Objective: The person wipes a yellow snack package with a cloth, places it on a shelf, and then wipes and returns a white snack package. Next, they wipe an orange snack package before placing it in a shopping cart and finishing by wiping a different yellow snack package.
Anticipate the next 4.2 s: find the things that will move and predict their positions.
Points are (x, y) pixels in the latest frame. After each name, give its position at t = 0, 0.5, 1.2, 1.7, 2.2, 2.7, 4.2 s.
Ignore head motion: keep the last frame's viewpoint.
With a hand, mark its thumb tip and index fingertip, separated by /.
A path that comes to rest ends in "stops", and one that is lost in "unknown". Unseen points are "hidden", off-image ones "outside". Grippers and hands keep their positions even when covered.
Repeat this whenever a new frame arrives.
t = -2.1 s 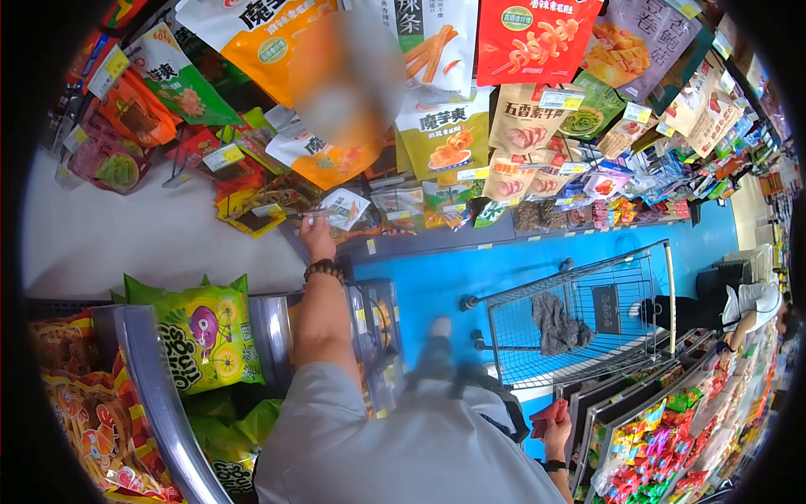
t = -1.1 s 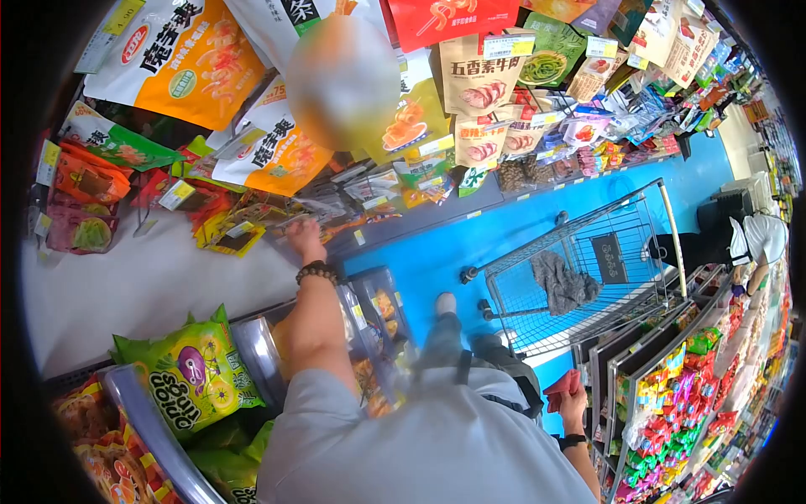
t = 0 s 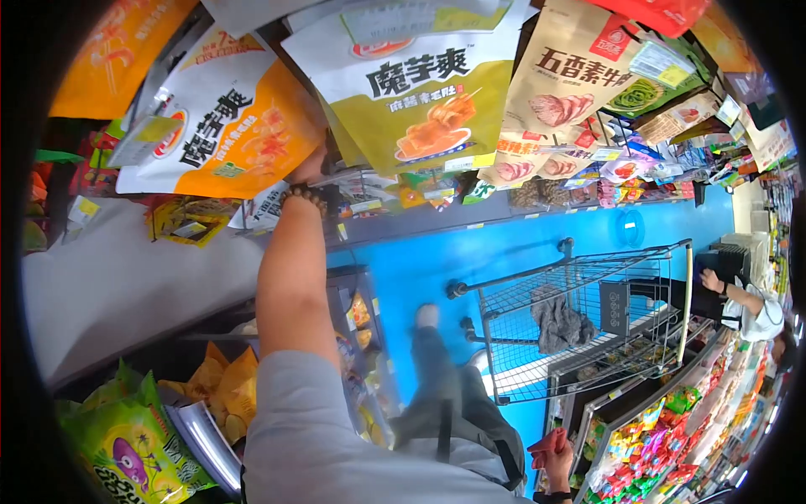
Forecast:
red cloth: (548, 446) (552, 440) (561, 442) (563, 449) (567, 464) (557, 496) (628, 502)
orange snack package: hidden (342, 188) (358, 206) (383, 264) (533, 342) (526, 333) (514, 342)
left hand: (324, 130)/(312, 120) (328, 142)/(318, 130) (344, 211)/(339, 198) (414, 300)/(408, 284) (582, 378)/(578, 368) (555, 369)/(547, 369) outside/(622, 503)
right hand: (553, 434)/(549, 443) (557, 430)/(557, 437) (563, 435)/(563, 435) (565, 448)/(566, 446) (569, 467)/(569, 461) (559, 496)/(559, 493) (665, 477)/(651, 475)

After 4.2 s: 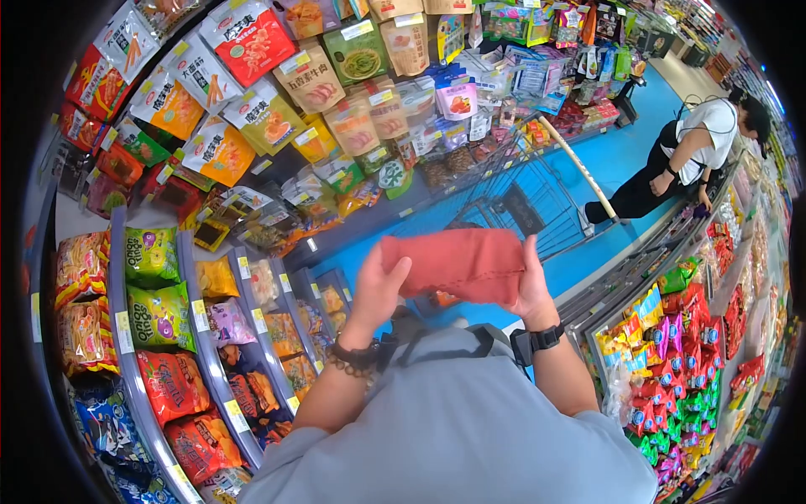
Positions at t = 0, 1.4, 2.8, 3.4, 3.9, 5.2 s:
red cloth: (453, 266) (365, 277) (273, 174) (264, 153) (290, 155) hidden
left hand: (406, 257)/(408, 243) (360, 294)/(357, 259) (246, 173)/(244, 173) stops
right hand: (523, 237)/(484, 235) (394, 274)/(367, 265) (277, 157)/(268, 168) (261, 148)/(262, 148) (296, 164)/(294, 164) (260, 138)/(261, 131)

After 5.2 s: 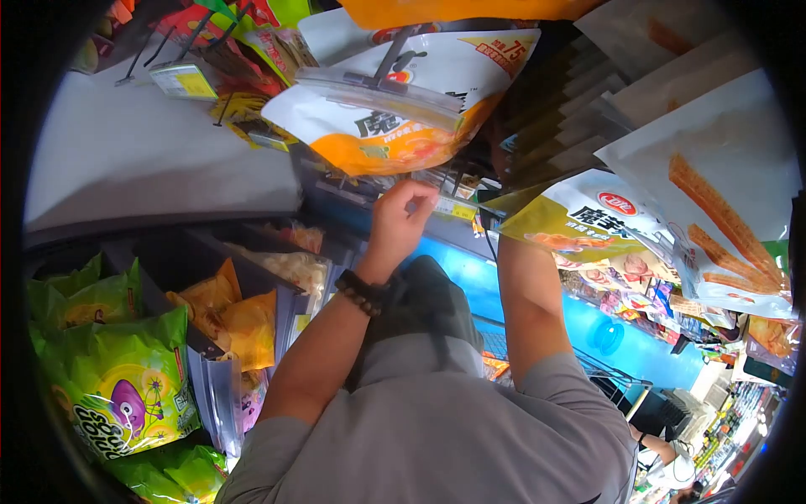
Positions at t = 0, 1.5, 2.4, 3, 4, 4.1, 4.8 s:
red cloth: hidden (463, 290) outside outside outside outside (468, 497)
left hand: (435, 198)/(431, 194) (401, 253)/(400, 239) (441, 494)/(464, 487) outside (468, 424)/(464, 418) (472, 418)/(468, 411) (461, 408)/(460, 397)
right hand: (491, 117)/(503, 103) (486, 274)/(468, 266) outside outside outside outside (471, 500)/(469, 493)

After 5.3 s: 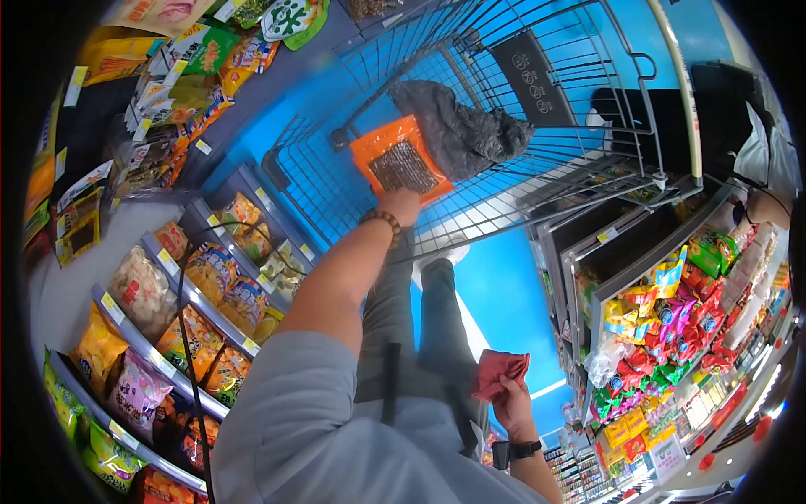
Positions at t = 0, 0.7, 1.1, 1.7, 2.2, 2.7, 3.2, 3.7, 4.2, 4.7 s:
red cloth: (500, 374) (570, 438) outside outside outside outside outside outside outside outside
orange snack package: (401, 164) (409, 337) outside outside outside outside outside outside outside outside
left hand: (410, 208)/(408, 208) (435, 444)/(458, 420) outside outside outside outside outside outside outside outside
right hand: (504, 377)/(500, 361) (604, 439)/(588, 417) outside outside outside outside outside outside outside outside

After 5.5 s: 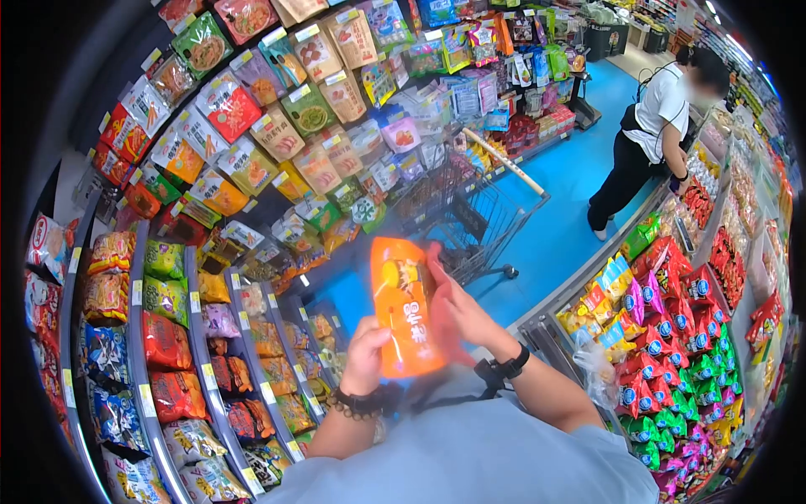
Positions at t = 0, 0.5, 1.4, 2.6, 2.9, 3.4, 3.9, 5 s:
red cloth: (443, 309) (472, 299) (480, 319) (412, 313) (405, 305) (404, 286) (410, 292) (420, 299)
orange snack package: (405, 306) (403, 276) (403, 248) (434, 291) (433, 302) (403, 289) (389, 285) (371, 321)
left hand: (381, 333)/(407, 318) (336, 327)/(373, 279) (385, 282)/(366, 254) (383, 315)/(412, 291) (387, 322)/(412, 301) (389, 322)/(410, 303) (367, 317)/(395, 298) (364, 357)/(360, 324)
right hand: (432, 305)/(432, 260) (466, 272)/(467, 259) (468, 296)/(461, 288) (412, 342)/(402, 277) (406, 351)/(387, 294) (409, 343)/(397, 282) (406, 354)/(389, 296) (408, 315)/(409, 257)

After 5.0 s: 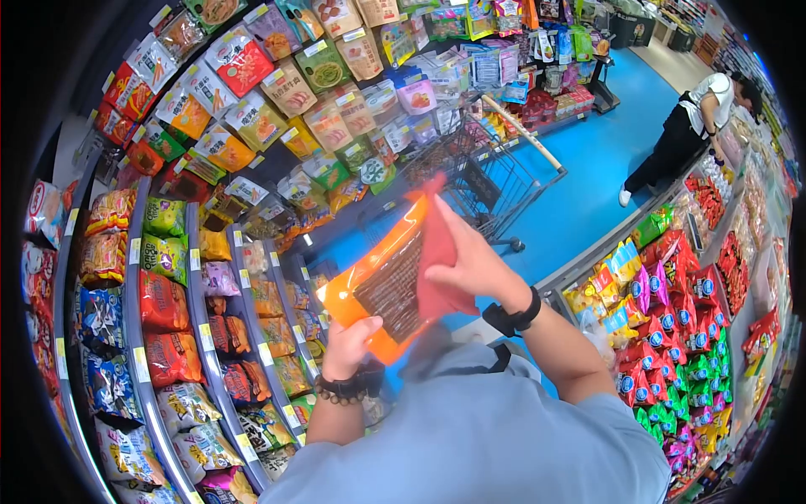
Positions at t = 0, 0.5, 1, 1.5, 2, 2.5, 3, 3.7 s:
red cloth: (440, 258) (442, 262) (414, 247) (317, 246) (261, 245) (295, 202) (289, 179) (284, 178)
orange snack package: (384, 280) (382, 221) (369, 241) (263, 262) (239, 249) (280, 196) (274, 179) (269, 179)
left hand: (374, 319)/(372, 283) (373, 288)/(367, 258) (389, 306)/(400, 273) (240, 274)/(239, 263) (221, 260)/(225, 257) (191, 222)/(190, 218) (201, 229)/(201, 225) (203, 228)/(204, 225)
right hand: (426, 276)/(431, 213) (479, 228)/(438, 226) (392, 256)/(385, 235) (291, 269)/(290, 256) (256, 245)/(258, 234) (287, 188)/(292, 188) (281, 169)/(287, 169) (278, 170)/(280, 172)

